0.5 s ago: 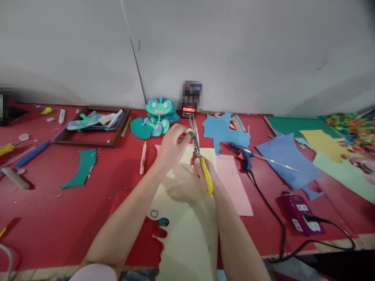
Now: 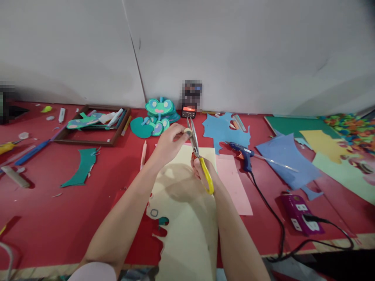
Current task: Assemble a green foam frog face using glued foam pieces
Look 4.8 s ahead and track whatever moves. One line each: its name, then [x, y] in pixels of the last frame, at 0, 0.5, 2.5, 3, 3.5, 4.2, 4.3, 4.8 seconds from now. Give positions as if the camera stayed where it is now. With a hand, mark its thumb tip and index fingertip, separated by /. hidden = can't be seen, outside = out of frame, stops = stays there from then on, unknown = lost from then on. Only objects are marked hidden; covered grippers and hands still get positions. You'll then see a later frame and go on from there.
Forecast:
scissors with yellow and red handles: [199, 156] [199, 156] hidden [213, 152] [208, 153] [206, 153] [206, 155] [207, 149]
small cream foam circle: [188, 132] [189, 131] [188, 132] [179, 140] [183, 142] [186, 143] [187, 144] [190, 145]
left hand: [190, 133]/[190, 137] [191, 132]/[189, 137] [190, 132]/[188, 137] [181, 138]/[182, 142] [183, 142]/[184, 145] [190, 150]/[192, 153] [191, 150]/[193, 153] [192, 145]/[193, 147]

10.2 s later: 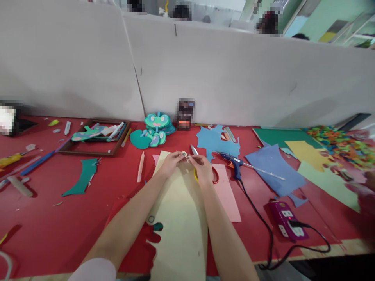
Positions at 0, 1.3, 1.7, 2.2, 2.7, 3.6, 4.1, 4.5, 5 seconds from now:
scissors with yellow and red handles: [199, 160] [199, 160] [199, 160] [199, 160] [199, 160] [199, 160] [201, 159] [203, 159] [208, 158]
small cream foam circle: [184, 155] [187, 158] [187, 157] [188, 157] [188, 157] [185, 147] [184, 143] stops
left hand: [185, 155]/[187, 155] [187, 156]/[189, 159] [186, 156]/[188, 157] [186, 156]/[187, 157] [188, 156]/[188, 156] [186, 147]/[184, 148] [184, 143]/[183, 143] stops
right hand: [192, 158]/[193, 156] [191, 159]/[190, 158] [192, 158]/[191, 158] [196, 156]/[192, 156] [192, 157]/[190, 158] [204, 162]/[202, 162] unknown

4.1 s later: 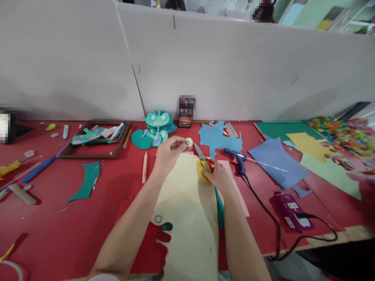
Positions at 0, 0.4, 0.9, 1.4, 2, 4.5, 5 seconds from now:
scissors with yellow and red handles: [204, 158] [206, 157] [212, 156] [209, 159] [199, 165] hidden hidden

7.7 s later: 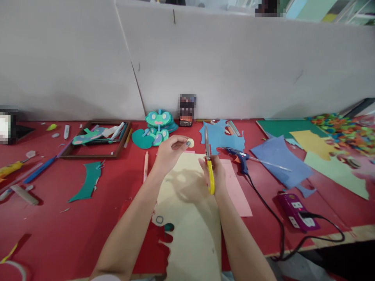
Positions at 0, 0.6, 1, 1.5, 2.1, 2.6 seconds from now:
scissors with yellow and red handles: hidden [199, 161] [213, 155] [215, 155] [210, 156] [211, 155]
small cream foam circle: [190, 143] [190, 142] [198, 151] [201, 154] [197, 157] [198, 157]
left hand: [191, 143]/[189, 143] [190, 142]/[188, 142] [197, 151]/[196, 153] [201, 155]/[200, 156] [194, 157]/[196, 157] [196, 159]/[198, 159]

